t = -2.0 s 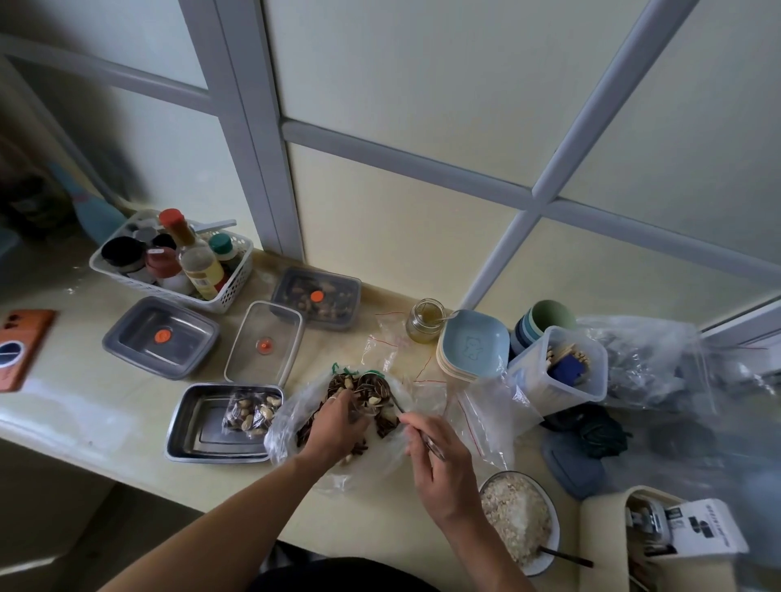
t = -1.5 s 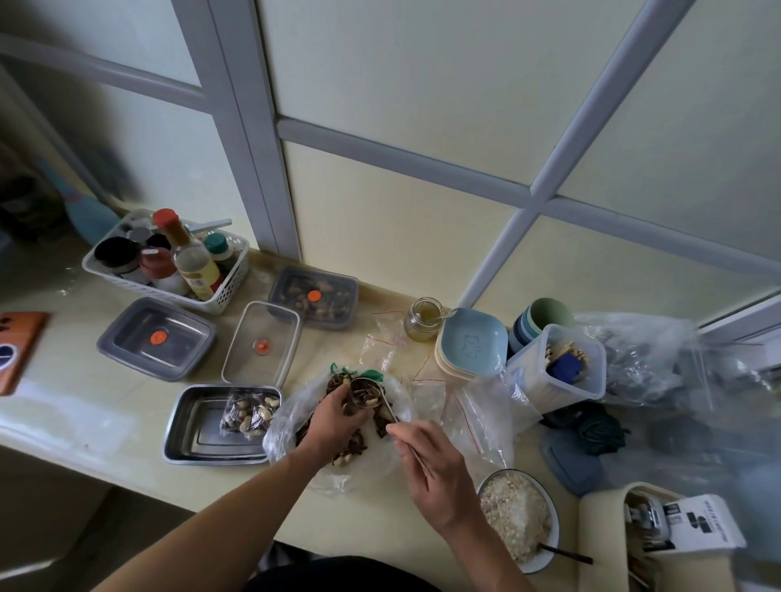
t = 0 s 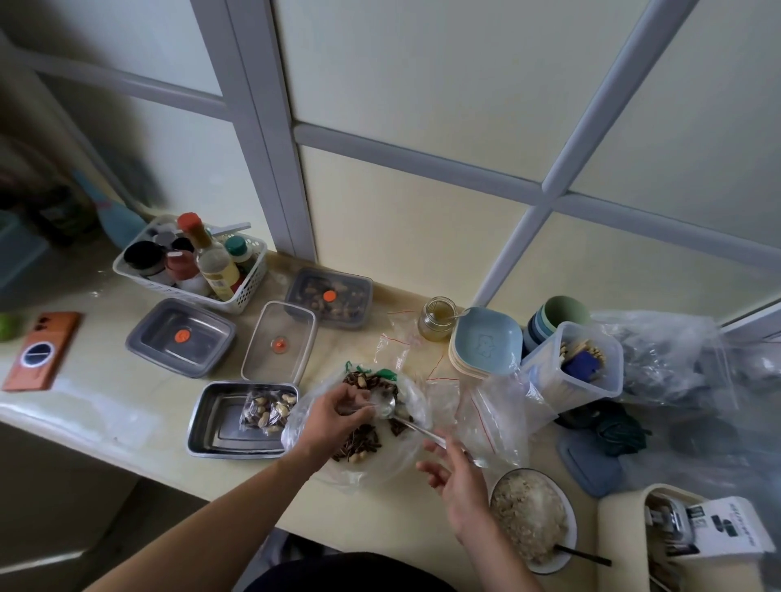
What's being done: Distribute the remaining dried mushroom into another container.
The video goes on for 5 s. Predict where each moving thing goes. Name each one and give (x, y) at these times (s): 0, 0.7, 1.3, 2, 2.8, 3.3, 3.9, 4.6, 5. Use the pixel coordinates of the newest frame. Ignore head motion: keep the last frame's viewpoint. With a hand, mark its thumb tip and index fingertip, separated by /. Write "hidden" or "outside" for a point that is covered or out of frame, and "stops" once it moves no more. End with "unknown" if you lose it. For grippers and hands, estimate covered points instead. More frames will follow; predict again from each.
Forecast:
small clear zip bag: (354, 409) (351, 439) (341, 429) (331, 423) (334, 426) stops
left hand: (373, 414)/(362, 412) (371, 424)/(364, 425) (351, 413)/(360, 415) (339, 403)/(343, 410) (345, 407)/(348, 414) (344, 405)/(348, 410) (340, 402)/(342, 409) (340, 405)/(339, 419) (342, 407)/(345, 416)
right hand: (444, 440)/(431, 436) (374, 423)/(371, 427) (368, 407)/(364, 413) (355, 404)/(348, 412) (356, 407)/(351, 416) (354, 406)/(350, 416) (355, 407)/(352, 416) (348, 408)/(345, 423) (351, 409)/(348, 422)

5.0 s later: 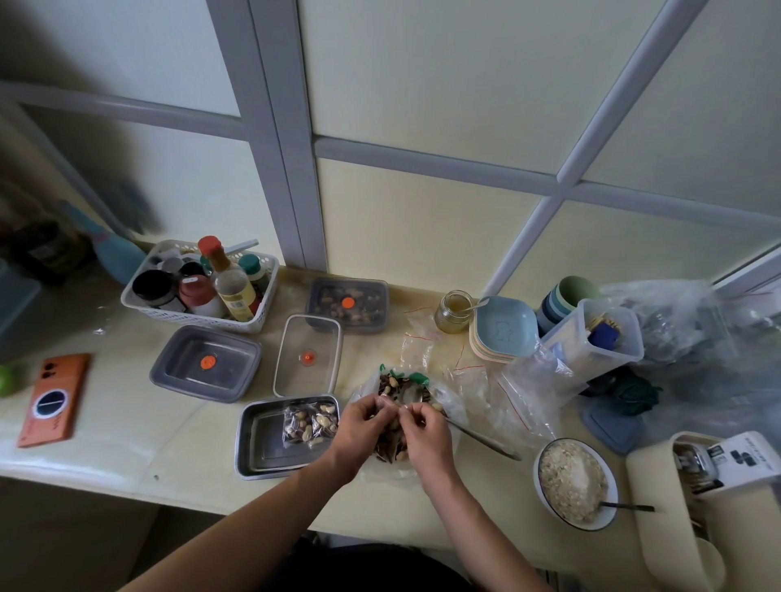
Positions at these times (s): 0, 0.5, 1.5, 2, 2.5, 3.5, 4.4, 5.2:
small clear zip bag: (390, 428) (389, 429) (390, 433) (391, 431) (392, 431) (390, 432) (387, 426) (303, 430)
left hand: (394, 408)/(397, 416) (391, 404)/(391, 413) (394, 407)/(395, 415) (395, 406)/(394, 414) (395, 406)/(396, 417) (393, 404)/(395, 418) (385, 392)/(388, 408) (299, 411)/(294, 406)
right hand: (399, 409)/(399, 422) (400, 406)/(400, 419) (400, 410)/(399, 421) (403, 408)/(402, 419) (405, 409)/(404, 419) (400, 409)/(401, 422) (404, 406)/(402, 415) (299, 443)/(300, 414)

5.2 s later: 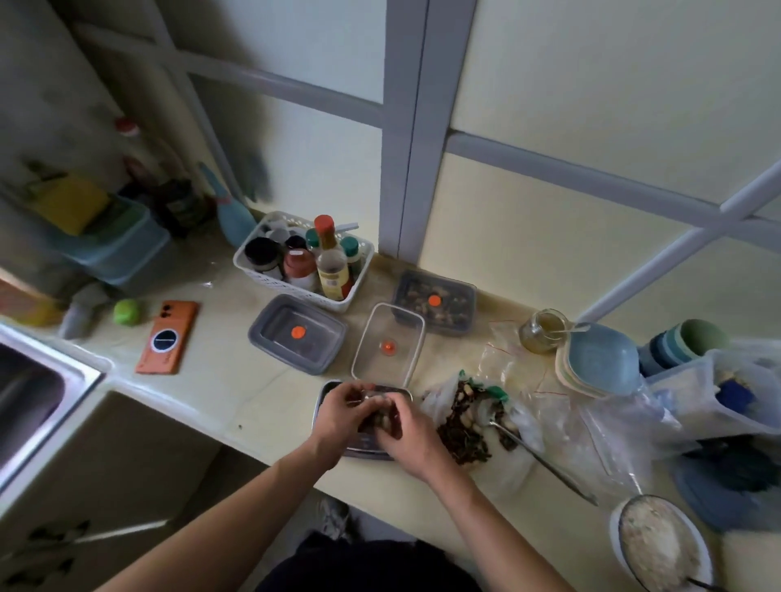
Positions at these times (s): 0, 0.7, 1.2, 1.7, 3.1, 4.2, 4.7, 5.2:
small clear zip bag: (378, 417) (336, 408) (365, 407) (344, 404) stops
small clear zip bag: (549, 413) (549, 413) (549, 413) (545, 406) (511, 427) (501, 445) (502, 446) (504, 440)
left hand: (381, 399)/(375, 393) (311, 405)/(325, 395) (346, 396)/(349, 393) (457, 421)/(468, 417) (519, 445)/(511, 439) (510, 449)/(496, 439) (508, 445)/(501, 445) (502, 446)/(502, 437)
right hand: (375, 430)/(378, 402) (348, 414)/(347, 402) (391, 394)/(380, 388) (556, 413)/(546, 396) (518, 422)/(521, 433) (509, 436)/(507, 448) (507, 435)/(515, 453) (509, 436)/(512, 443)

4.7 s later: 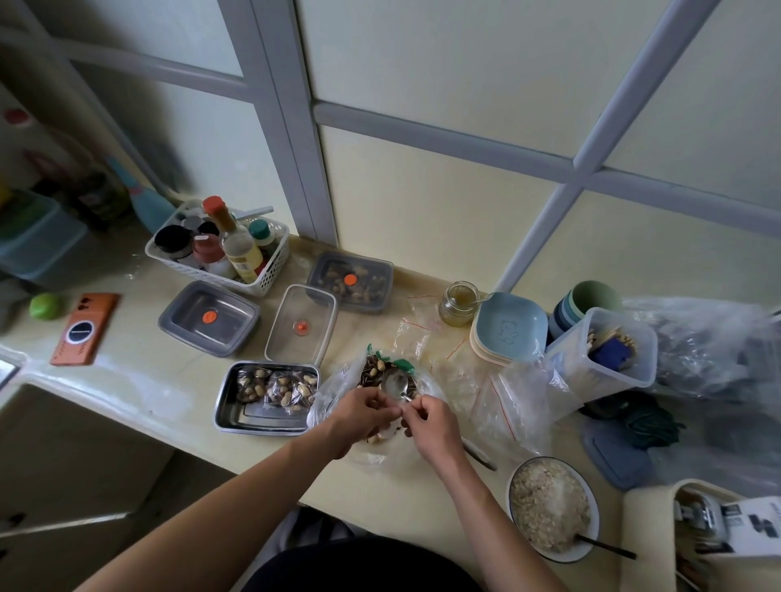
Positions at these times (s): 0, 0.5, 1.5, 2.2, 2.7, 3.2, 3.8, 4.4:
metal spoon: (459, 441) (459, 441) (459, 441) (459, 441) (459, 441) (459, 441) (459, 441) (430, 397)
small clear zip bag: (397, 416) (398, 410) (400, 427) (394, 417) (395, 414) (390, 417) (363, 405) (364, 428)
left hand: (400, 414)/(394, 415) (395, 415)/(389, 406) (408, 459)/(412, 397) (401, 425)/(385, 401) (393, 422)/(386, 403) (400, 435)/(392, 403) (372, 408)/(369, 396) (371, 455)/(377, 423)
right hand: (402, 404)/(406, 421) (402, 405)/(404, 412) (410, 410)/(400, 427) (413, 418)/(393, 416) (393, 419)/(385, 406) (405, 412)/(390, 411) (448, 435)/(437, 440) (428, 391)/(420, 379)

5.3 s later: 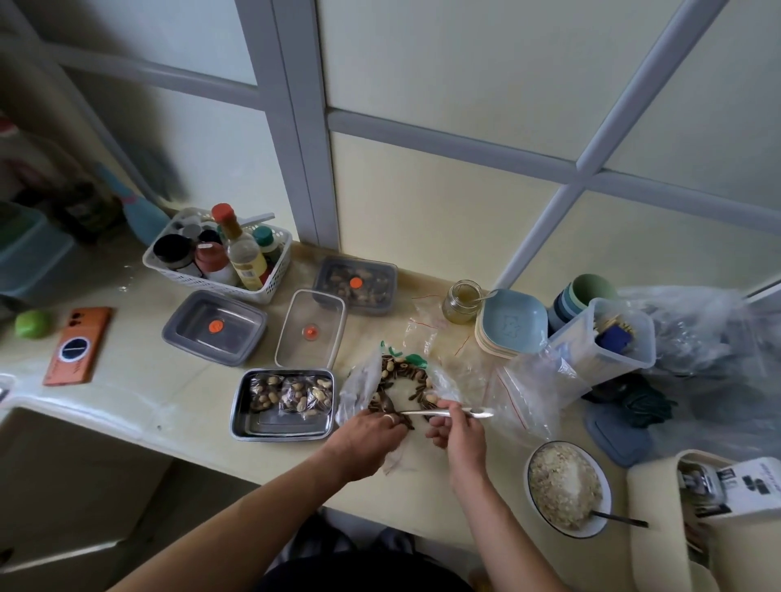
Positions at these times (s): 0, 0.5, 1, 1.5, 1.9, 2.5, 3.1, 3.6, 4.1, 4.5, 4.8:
metal spoon: (430, 413) (464, 396) (487, 385) (501, 361) (513, 335) (502, 323) (506, 303) (501, 334) (506, 355) (502, 357) (485, 360)
small clear zip bag: (388, 435) (387, 414) (400, 407) (397, 396) (399, 391) (403, 391) (408, 378) (405, 389) (403, 390) (405, 386) (401, 381)
left hand: (374, 450)/(390, 445) (395, 432)/(377, 410) (400, 425)/(386, 405) (396, 405)/(386, 392) (402, 399)/(392, 388) (418, 404)/(399, 387) (426, 385)/(420, 371) (426, 395)/(414, 376) (422, 390)/(406, 378) (421, 389)/(411, 374) (418, 385)/(411, 368)
right hand: (451, 409)/(437, 405) (472, 388)/(455, 393) (492, 390)/(476, 392) (499, 373)/(480, 382) (503, 353)/(483, 363) (482, 347)/(465, 358) (444, 358)/(437, 356) (453, 378)/(442, 370) (450, 388)/(442, 377) (443, 389)/(436, 380) (434, 404)/(426, 390)

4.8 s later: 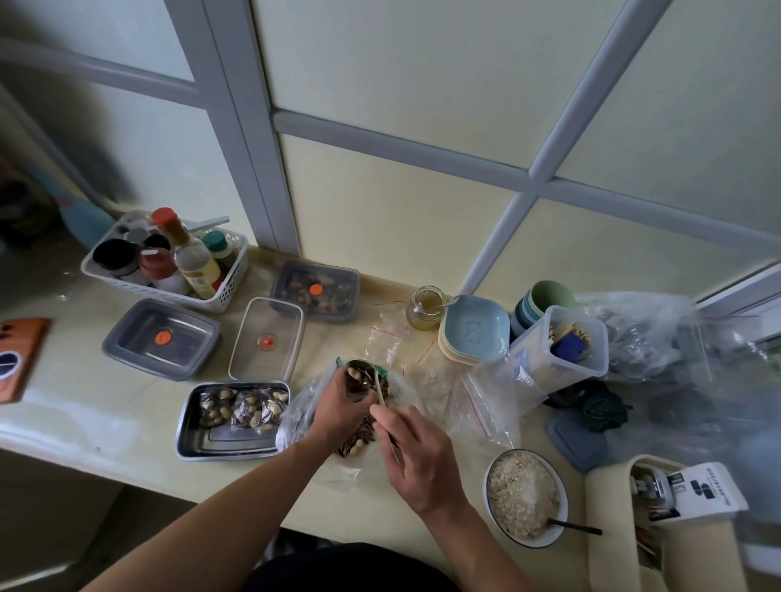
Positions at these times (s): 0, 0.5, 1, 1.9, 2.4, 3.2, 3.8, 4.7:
metal spoon: (382, 404) (386, 413) (422, 399) (441, 435) (405, 440) (345, 475) (371, 430) (395, 433)
small clear zip bag: (358, 393) (357, 391) (346, 403) (337, 437) (336, 437) (341, 414) (348, 406) (347, 428)
left hand: (375, 397)/(369, 380) (380, 392)/(368, 378) (365, 403)/(356, 394) (353, 448)/(343, 431) (352, 449)/(337, 428) (360, 420)/(342, 390) (365, 412)/(347, 381) (362, 439)/(345, 401)
right hand: (383, 421)/(376, 406) (386, 426)/(380, 408) (441, 389)/(429, 397) (460, 422)/(445, 432) (425, 444)/(413, 437) (353, 500)/(348, 473) (389, 454)/(380, 433) (377, 428)/(372, 443)

